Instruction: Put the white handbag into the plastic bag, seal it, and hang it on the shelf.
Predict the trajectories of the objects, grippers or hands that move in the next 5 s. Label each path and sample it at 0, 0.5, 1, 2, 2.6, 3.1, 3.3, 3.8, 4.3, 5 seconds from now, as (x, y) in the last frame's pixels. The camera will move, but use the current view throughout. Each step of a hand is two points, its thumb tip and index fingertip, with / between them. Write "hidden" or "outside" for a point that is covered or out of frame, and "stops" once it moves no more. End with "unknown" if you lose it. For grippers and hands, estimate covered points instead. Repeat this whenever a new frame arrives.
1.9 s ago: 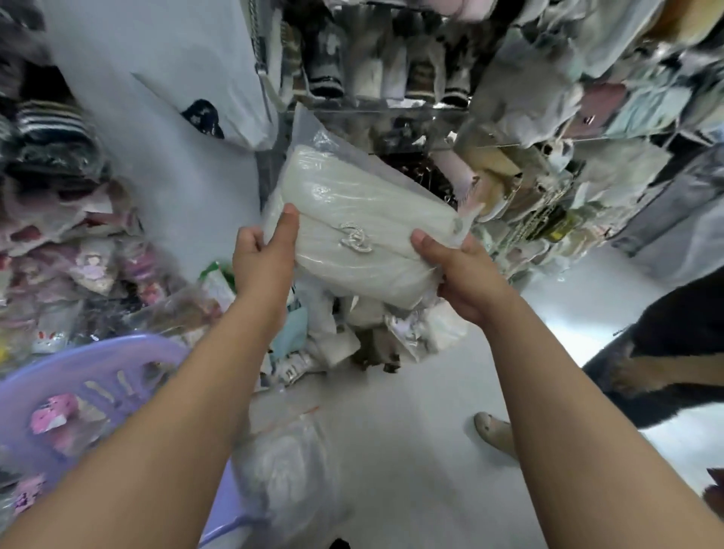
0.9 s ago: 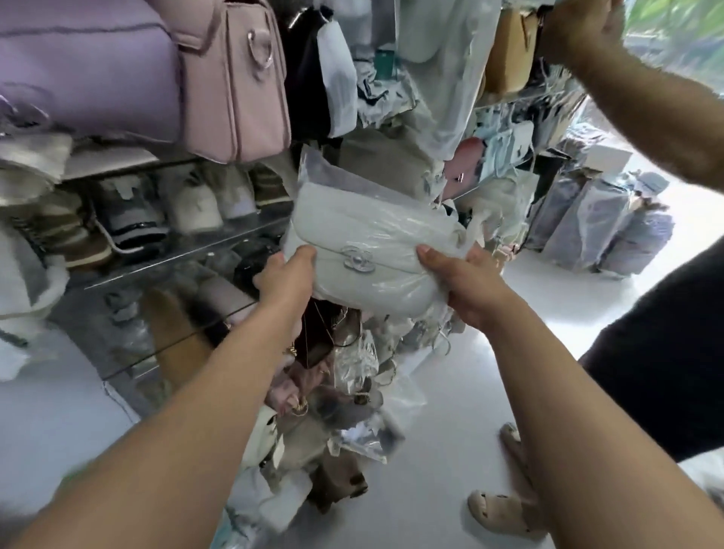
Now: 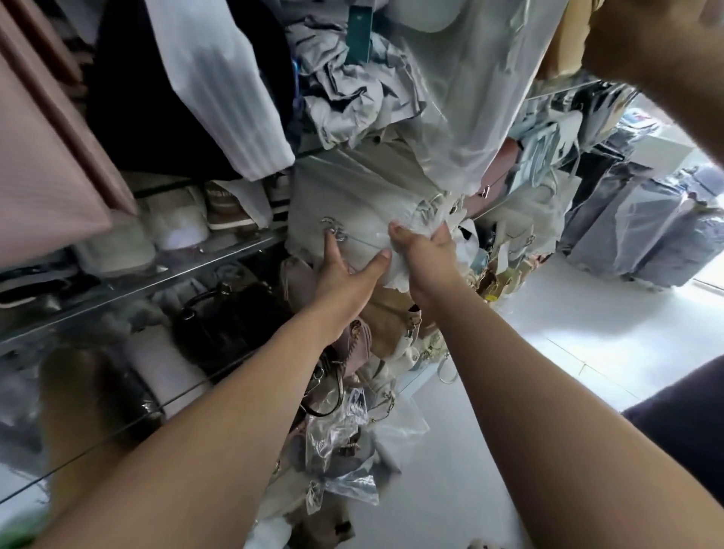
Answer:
left hand: (396, 250)/(329, 226) (387, 244)/(323, 218) (376, 256)/(326, 224) unknown
right hand: (387, 235)/(408, 220) (394, 231)/(407, 230) (389, 252)/(428, 251) unknown

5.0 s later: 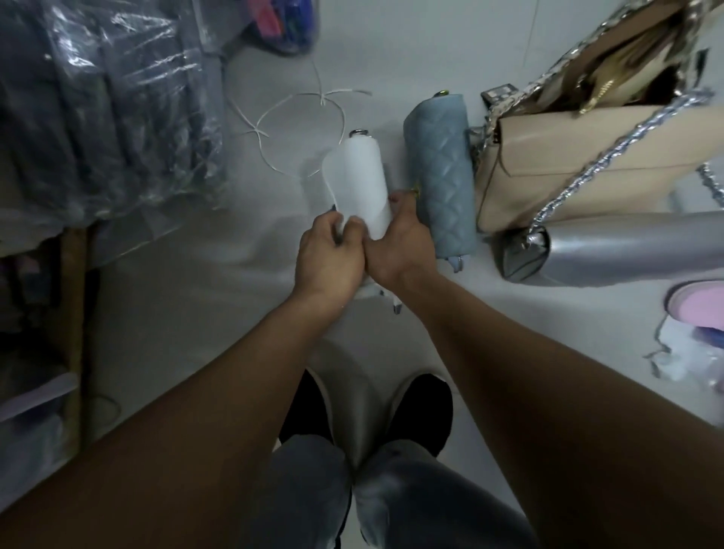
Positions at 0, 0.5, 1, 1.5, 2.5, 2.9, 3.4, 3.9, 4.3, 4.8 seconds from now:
white handbag with H-shaped clasp: (360, 195) (453, 237) outside outside outside outside stops
left hand: (356, 214)/(350, 218) (477, 160)/(347, 174) unknown
right hand: (353, 220)/(390, 198) (562, 300)/(577, 252) unknown

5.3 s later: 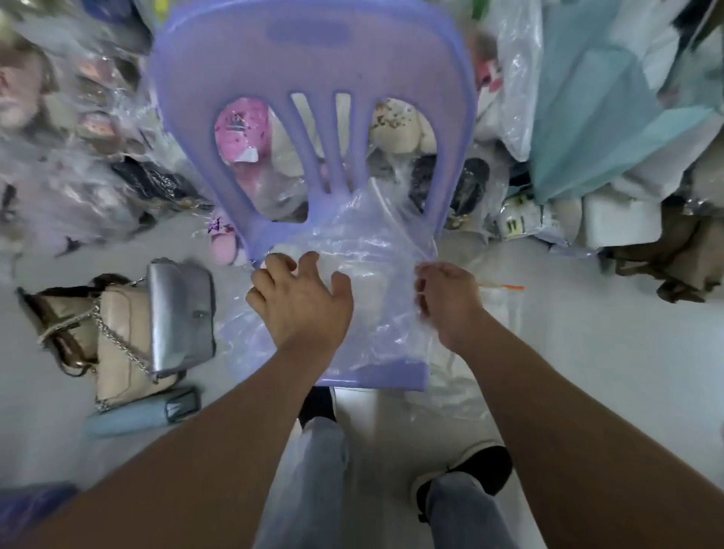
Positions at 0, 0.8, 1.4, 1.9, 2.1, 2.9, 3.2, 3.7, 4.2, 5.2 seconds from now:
white handbag with H-shaped clasp: (362, 283) (362, 283) (311, 291) (302, 282) (288, 270) (352, 267) (351, 228) (315, 251) (347, 261) (332, 261)
clear plastic zip bag: (356, 283) (180, 269) (171, 282) (191, 311) (199, 324) (263, 235) (285, 173) (279, 191) (309, 222) (315, 269)
left hand: (335, 275)/(314, 260) (178, 262)/(189, 250) (207, 284)/(203, 245) (196, 310)/(200, 279) (221, 291)/(235, 283) (316, 271)/(348, 249) (308, 284)/(312, 231) (246, 224)/(293, 225) (306, 283)/(316, 286) (280, 258)/(293, 268)
right hand: (423, 275)/(417, 272) (217, 257)/(212, 278) (289, 279)/(318, 238) (292, 295)/(308, 263) (290, 278)/(292, 252) (339, 266)/(374, 194) (347, 236)/(380, 215) (337, 298)/(344, 255) (360, 317)/(386, 268) (334, 308)/(372, 265)

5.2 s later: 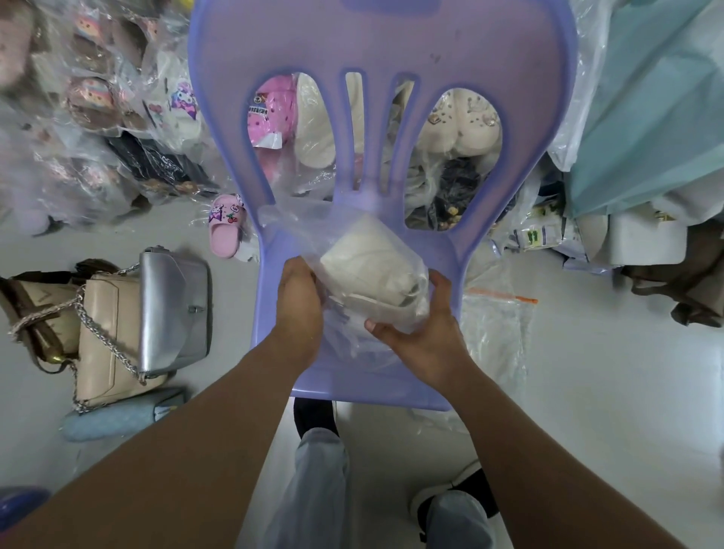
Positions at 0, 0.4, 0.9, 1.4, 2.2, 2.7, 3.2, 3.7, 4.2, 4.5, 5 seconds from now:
white handbag with H-shaped clasp: (373, 269) (373, 273) (388, 266) (384, 260) (396, 216) (397, 210) (406, 208) (407, 234) (405, 237) stops
clear plastic zip bag: (356, 277) (365, 278) (380, 283) (385, 293) (385, 224) (385, 200) (377, 192) (368, 210) (385, 222) stops
left hand: (315, 262)/(328, 273) (312, 237)/(354, 255) (316, 228)/(337, 262) (341, 226)/(351, 256) (308, 225)/(318, 195) (282, 191)/(289, 169) (244, 151)/(246, 136) (439, 176)/(410, 124) (435, 175)/(419, 188) (436, 185)/(433, 177) (438, 184)/(432, 188)
right hand: (371, 322)/(412, 275) (368, 331)/(377, 299) (376, 281)/(387, 279) (411, 215)/(397, 237) (454, 216)/(432, 217) (471, 187)/(462, 193) (488, 167)/(478, 164) (453, 172)/(438, 180) (466, 180)/(464, 181) (461, 191)/(460, 185) (463, 187)/(458, 189)

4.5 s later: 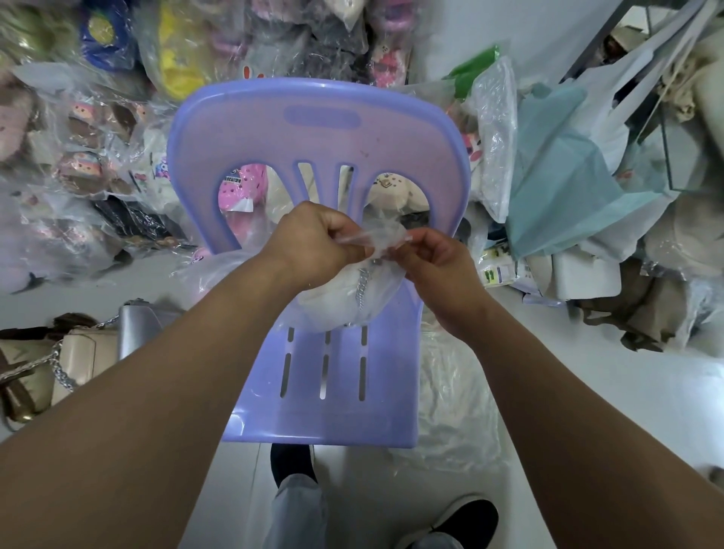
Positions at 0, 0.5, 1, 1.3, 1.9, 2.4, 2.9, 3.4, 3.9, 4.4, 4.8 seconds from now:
white handbag with H-shaped clasp: (348, 292) (348, 293) (343, 299) (344, 298) (341, 304) (343, 305) (344, 298) (334, 306) stops
clear plastic zip bag: (334, 283) (333, 285) (334, 291) (335, 290) (332, 296) (335, 297) (336, 290) (330, 300) (327, 301) (329, 301) (330, 293)
left hand: (373, 249)/(369, 245) (375, 248)/(370, 252) (377, 258)/(369, 258) (378, 259)/(370, 261) (376, 258)/(370, 267) (379, 252)/(363, 263) (365, 267)/(349, 267) (357, 266)/(346, 276) (337, 267)/(333, 270) (344, 260)/(330, 265) (327, 265)/(325, 261)
right hand: (395, 253)/(392, 249) (397, 249)/(392, 252) (395, 260)/(390, 260) (396, 257)/(393, 258) (392, 259)/(387, 261) (400, 253)/(392, 258) (383, 259)/(387, 238) (356, 269)/(358, 251) (352, 268)/(346, 262) (347, 259)/(343, 259) (347, 270)/(339, 265)

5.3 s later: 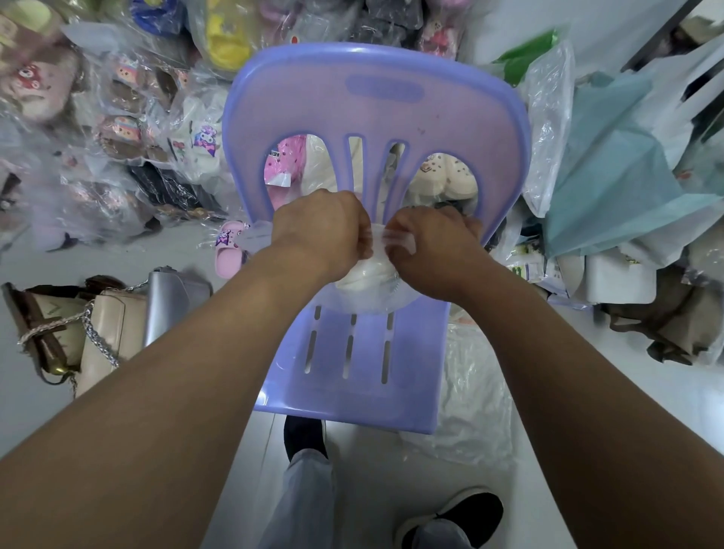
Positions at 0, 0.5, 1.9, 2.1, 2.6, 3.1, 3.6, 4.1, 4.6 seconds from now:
white handbag with H-shaped clasp: (369, 278) (363, 283) (370, 275) (365, 286) (374, 264) (370, 259) (366, 257) (373, 259) (370, 261)
clear plastic zip bag: (369, 272) (366, 275) (375, 267) (365, 280) (361, 261) (357, 252) (357, 250) (358, 245) (349, 250)
left hand: (361, 240)/(367, 241) (360, 252)/(363, 248) (345, 253)/(346, 253) (352, 239)/(356, 232) (343, 225)/(330, 189) (335, 195)/(335, 211) (349, 223)/(339, 219) (329, 206)/(320, 206) (327, 213)/(318, 208)
right hand: (390, 242)/(386, 235) (378, 254)/(379, 258) (405, 252)/(401, 227) (368, 251)/(366, 237) (385, 238)/(386, 241) (376, 221)/(386, 239) (363, 224)/(372, 234) (369, 220)/(376, 226) (344, 212)/(354, 215)

